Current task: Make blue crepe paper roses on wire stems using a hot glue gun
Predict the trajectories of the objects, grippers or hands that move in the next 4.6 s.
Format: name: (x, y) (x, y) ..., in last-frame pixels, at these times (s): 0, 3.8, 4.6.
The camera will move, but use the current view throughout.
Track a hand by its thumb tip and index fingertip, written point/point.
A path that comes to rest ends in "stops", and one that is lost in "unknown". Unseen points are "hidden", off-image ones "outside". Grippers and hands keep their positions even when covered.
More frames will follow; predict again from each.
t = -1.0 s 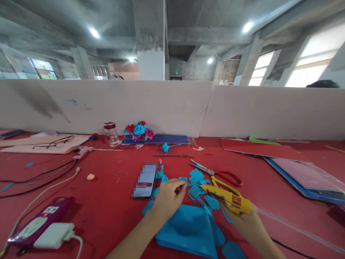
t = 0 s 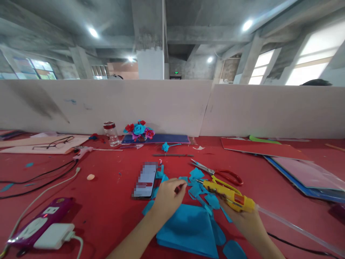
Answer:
yellow hot glue gun: (234, 198) (229, 190) (222, 190)
blue paper rose bud on wire stem: (196, 174) (185, 168) (188, 168)
left hand: (184, 185)/(188, 189) (187, 181)/(187, 180) (187, 181)/(188, 183)
right hand: (221, 198)/(220, 202) (212, 191)/(212, 193) (210, 190)/(213, 194)

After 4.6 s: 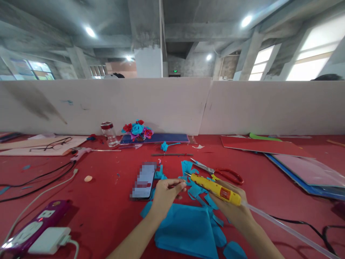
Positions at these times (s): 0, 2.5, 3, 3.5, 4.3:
yellow hot glue gun: (221, 192) (226, 192) (254, 191) (275, 190) (275, 190)
blue paper rose bud on wire stem: (187, 168) (184, 168) (183, 166) (173, 161) (175, 162)
left hand: (185, 182)/(187, 183) (185, 181)/(186, 181) (182, 180)/(184, 180) (176, 175)/(176, 174) (177, 175)/(177, 174)
right hand: (209, 190)/(213, 194) (215, 191)/(215, 186) unknown

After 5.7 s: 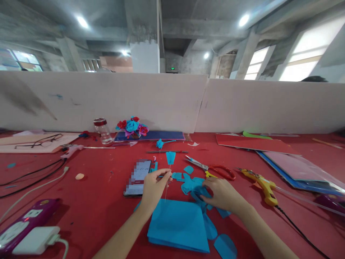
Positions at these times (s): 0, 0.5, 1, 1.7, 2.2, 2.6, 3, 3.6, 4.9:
blue paper rose bud on wire stem: (171, 158) (171, 159) (172, 159) (173, 159) (174, 160) (176, 162) (179, 164) (182, 168) (184, 169)
blue crepe paper petal: hidden (201, 184) (208, 173) (196, 185) (197, 183) (197, 176) (185, 171) stops
left hand: (171, 172)/(172, 171) (171, 172)/(172, 172) (172, 173)/(173, 172) (172, 173)/(173, 173) (173, 174)/(174, 173) (174, 175)/(176, 176) (175, 177)/(178, 177) (174, 181)/(181, 182) (175, 183)/(181, 183)
right hand: (204, 193)/(204, 191) (205, 184)/(202, 185) (209, 176)/(206, 178) (195, 189)/(194, 191) (197, 186)/(196, 187) (196, 177)/(195, 180) (187, 171)/(189, 177) (187, 175)/(188, 179) (188, 172)/(192, 175)

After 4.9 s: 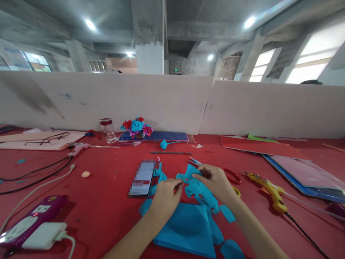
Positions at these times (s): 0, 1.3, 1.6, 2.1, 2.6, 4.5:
yellow hot glue gun: (272, 189) (272, 189) (272, 189) (272, 189) (272, 189) (270, 180)
blue paper rose bud on wire stem: (190, 170) (191, 170) (191, 170) (191, 169) (187, 163) (174, 159)
blue crepe paper petal: (193, 173) (193, 171) (193, 171) (192, 170) (189, 163) hidden
left hand: (180, 184)/(186, 184) (183, 184)/(188, 188) (183, 184)/(188, 188) (187, 184)/(190, 187) (185, 178)/(187, 181) (178, 172)/(180, 175)
right hand: (194, 173)/(198, 177) (196, 170)/(199, 172) (195, 170)/(199, 173) (195, 170)/(202, 174) (197, 174)/(195, 169) (262, 185)/(265, 195)

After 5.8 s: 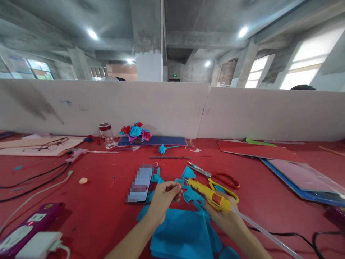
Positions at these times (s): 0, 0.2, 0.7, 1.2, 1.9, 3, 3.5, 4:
yellow hot glue gun: (220, 195) (211, 197) hidden hidden (215, 196) (217, 199) (215, 202) hidden
left hand: (183, 184)/(183, 188) (182, 185)/(182, 188) (181, 185)/(182, 188) (179, 186)/(182, 190) (179, 186)/(182, 190) stops

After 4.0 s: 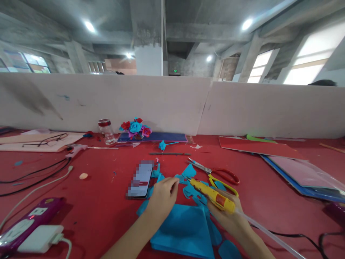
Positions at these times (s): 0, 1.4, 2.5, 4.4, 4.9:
yellow hot glue gun: hidden (213, 197) (219, 201) (214, 201) hidden
left hand: (176, 182)/(182, 183) (173, 189)/(180, 180) stops

